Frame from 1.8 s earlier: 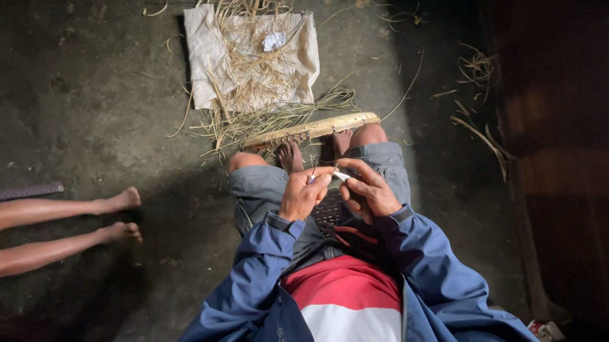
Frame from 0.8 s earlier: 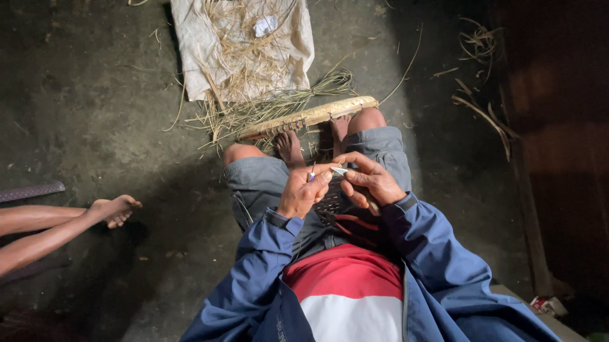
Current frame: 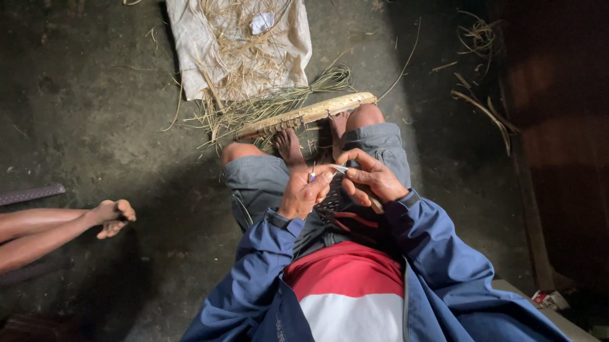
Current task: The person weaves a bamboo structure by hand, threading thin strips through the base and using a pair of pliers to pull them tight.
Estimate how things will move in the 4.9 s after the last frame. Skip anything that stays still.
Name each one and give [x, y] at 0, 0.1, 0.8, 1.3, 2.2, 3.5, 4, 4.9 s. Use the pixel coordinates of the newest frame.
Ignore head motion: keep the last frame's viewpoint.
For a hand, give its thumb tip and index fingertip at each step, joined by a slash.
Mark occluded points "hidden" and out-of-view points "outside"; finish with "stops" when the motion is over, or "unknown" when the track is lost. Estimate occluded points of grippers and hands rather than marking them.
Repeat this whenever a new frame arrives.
wooden-handled knife: [359, 183] [358, 185] [357, 186] [360, 183] [354, 182] [396, 181] [351, 193] [350, 196]
purple and white awl: [312, 178] [312, 178] [311, 184] [313, 187] [322, 184] [322, 190] [304, 191] [310, 193]
thin bamboo strip: [335, 169] [334, 170] [334, 171] [336, 171] [331, 164] [348, 172] [328, 174] [327, 183]
left hand: [331, 173]/[338, 169] [331, 172]/[337, 167] [329, 171]/[335, 166] [331, 175]/[338, 171] [327, 169]/[328, 172] [321, 173]/[324, 180] [324, 177]/[328, 172] [327, 183]/[332, 186]
right hand: [347, 171]/[340, 160] [346, 173]/[338, 159] [345, 174]/[337, 158] [348, 171]/[341, 165] [343, 168]/[336, 156] [382, 144]/[374, 131] [339, 177]/[330, 165] [338, 184]/[329, 177]

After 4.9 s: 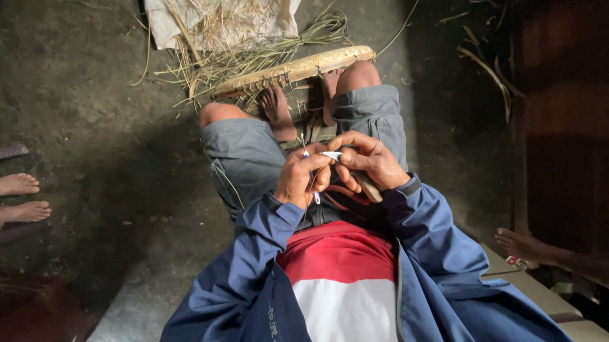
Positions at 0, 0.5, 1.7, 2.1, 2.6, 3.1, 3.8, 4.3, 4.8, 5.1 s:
wooden-handled knife: [355, 171] [358, 168] [362, 164] [361, 167] [372, 158] [381, 164] [530, 119] [382, 156] [343, 141] hidden
purple and white awl: [309, 166] [309, 165] [320, 162] [324, 167] [321, 167] [336, 165] [204, 181] [208, 187] [255, 136] [85, 174]
thin bamboo strip: [329, 156] [332, 152] [333, 139] [332, 142] [336, 141] [357, 154] [377, 130] [353, 130] [297, 119] [151, 115]
left hand: [329, 155]/[334, 158] [331, 153]/[334, 154] [329, 145]/[328, 148] [325, 145]/[328, 150] [327, 150]/[328, 153] [355, 159]/[354, 164] [208, 188]/[213, 175] [214, 160]/[226, 152] [270, 118]/[273, 112] [69, 137]/[56, 125]
right hand: [342, 157]/[332, 148] [343, 152]/[333, 143] [349, 148]/[342, 127] [347, 147]/[338, 135] [363, 137]/[354, 123] [363, 148]/[365, 149] [551, 92]/[558, 94] [374, 124]/[373, 119] [328, 142]/[326, 122] [322, 195]/[334, 159]

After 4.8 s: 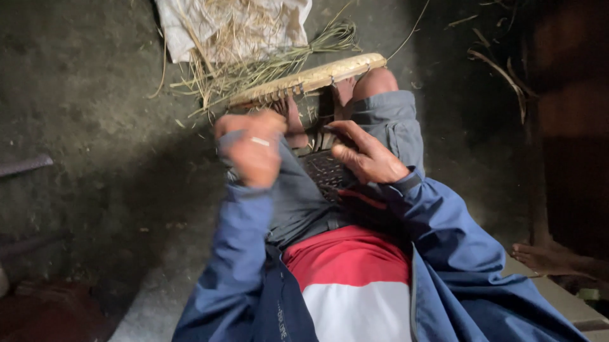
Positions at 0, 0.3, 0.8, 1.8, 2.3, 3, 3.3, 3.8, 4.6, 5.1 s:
wooden-handled knife: [346, 144] hidden hidden hidden hidden hidden hidden hidden [339, 185] [339, 185]
purple and white awl: [260, 142] [100, 180] [170, 175] [255, 168] [309, 172] [341, 172] [341, 179] [341, 177] [349, 184] [349, 184]
thin bamboo strip: [300, 123] [160, 124] [111, 179] [300, 157] [312, 154] [275, 142] [274, 135] [283, 108] [294, 93] [296, 97]
round woven bamboo tray: [308, 80] [308, 80] [308, 80] [308, 80] [308, 80] [308, 80] [308, 80] [302, 91] [297, 71] [295, 75]
left hand: [274, 124]/[277, 118] [85, 146]/[73, 135] [11, 249]/[43, 232] [273, 156]/[273, 155] [299, 140]/[301, 141] [270, 145]/[270, 145] [272, 137]/[272, 134] [284, 111]/[286, 110] [286, 96]/[288, 97] [288, 98]/[291, 99]
right hand: [331, 146]/[329, 126] [327, 198]/[339, 163] [344, 197]/[342, 181] [336, 161]/[333, 152] [318, 184]/[315, 174] [345, 181]/[350, 179] [339, 190]/[346, 181] [331, 199]/[341, 189] [303, 89]/[311, 90] [305, 95]/[308, 91]

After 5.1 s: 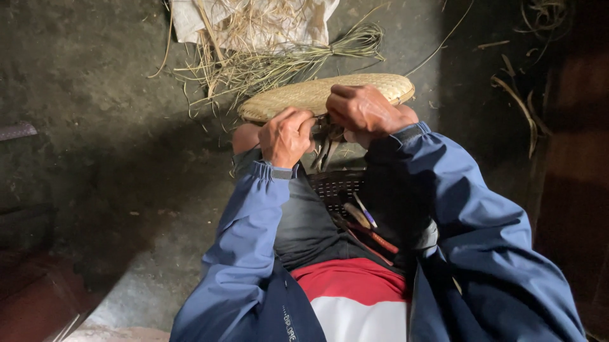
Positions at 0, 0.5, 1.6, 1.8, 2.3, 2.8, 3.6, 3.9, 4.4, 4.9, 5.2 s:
round woven bamboo tray: [325, 97] [332, 100] [336, 97] [338, 96] [337, 96] [335, 99] [341, 99] [337, 102] stops
left hand: [311, 116]/[313, 118] [308, 117]/[311, 124] [310, 121]/[312, 114] [312, 117]/[312, 126] [312, 126]/[315, 125] [315, 116]/[315, 122] [320, 119]/[319, 121] [316, 121]/[315, 121] [317, 124]/[317, 126] [321, 122]/[319, 123] [323, 124]/[320, 121]
right hand: [330, 116]/[334, 112] [357, 77]/[354, 76] [352, 88]/[349, 87] [356, 82]/[353, 81] [353, 89]/[348, 86] [338, 111]/[337, 104] [331, 112]/[338, 108] [334, 113]/[341, 107] [338, 119]/[342, 117] [334, 114]/[332, 115] [337, 100]/[344, 99]

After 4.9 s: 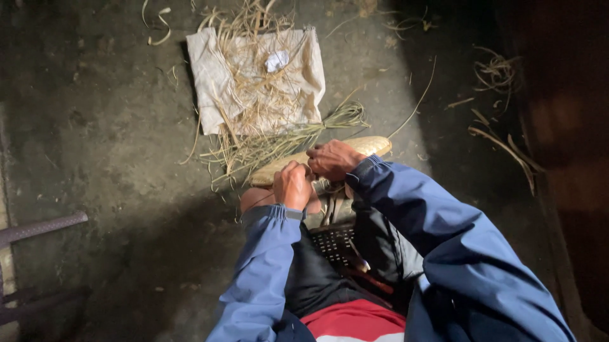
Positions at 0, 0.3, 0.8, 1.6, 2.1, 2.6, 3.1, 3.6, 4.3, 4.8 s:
thin bamboo strip: [310, 171] [317, 171] [335, 159] [356, 158] [323, 171] [337, 164] [323, 172] [336, 167] stops
round woven bamboo tray: [320, 159] [320, 159] [318, 160] [321, 159] [322, 161] [318, 163] [317, 164] [316, 167] [312, 169] [312, 173]
right hand: [319, 168]/[318, 168] [319, 156]/[325, 155] [362, 134]/[356, 124] [416, 128]/[420, 121] [335, 165]/[333, 157] [444, 117]/[441, 109] [334, 166]/[337, 163] [391, 146]/[381, 138] [341, 156]/[343, 154] [365, 144]/[363, 144]

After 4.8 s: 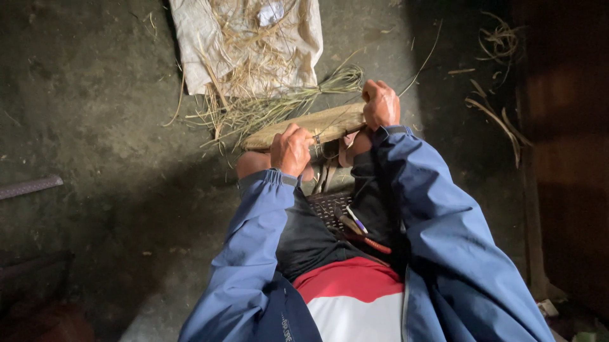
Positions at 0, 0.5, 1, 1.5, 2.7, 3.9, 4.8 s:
thin bamboo strip: [333, 123] [331, 123] [314, 138] [321, 124] [324, 111] [324, 105] [325, 105]
round woven bamboo tray: [312, 126] [312, 128] [316, 113] [308, 114] [302, 115] stops
left hand: [311, 140]/[308, 139] [306, 142]/[304, 143] [310, 143]/[310, 143] [319, 146]/[321, 148] [306, 127]/[305, 126] stops
right hand: [369, 97]/[367, 98] [361, 117]/[352, 105] [315, 146]/[314, 141] [320, 142]/[323, 142] [329, 126]/[334, 126] [321, 130]/[324, 127] [324, 132]/[326, 130]

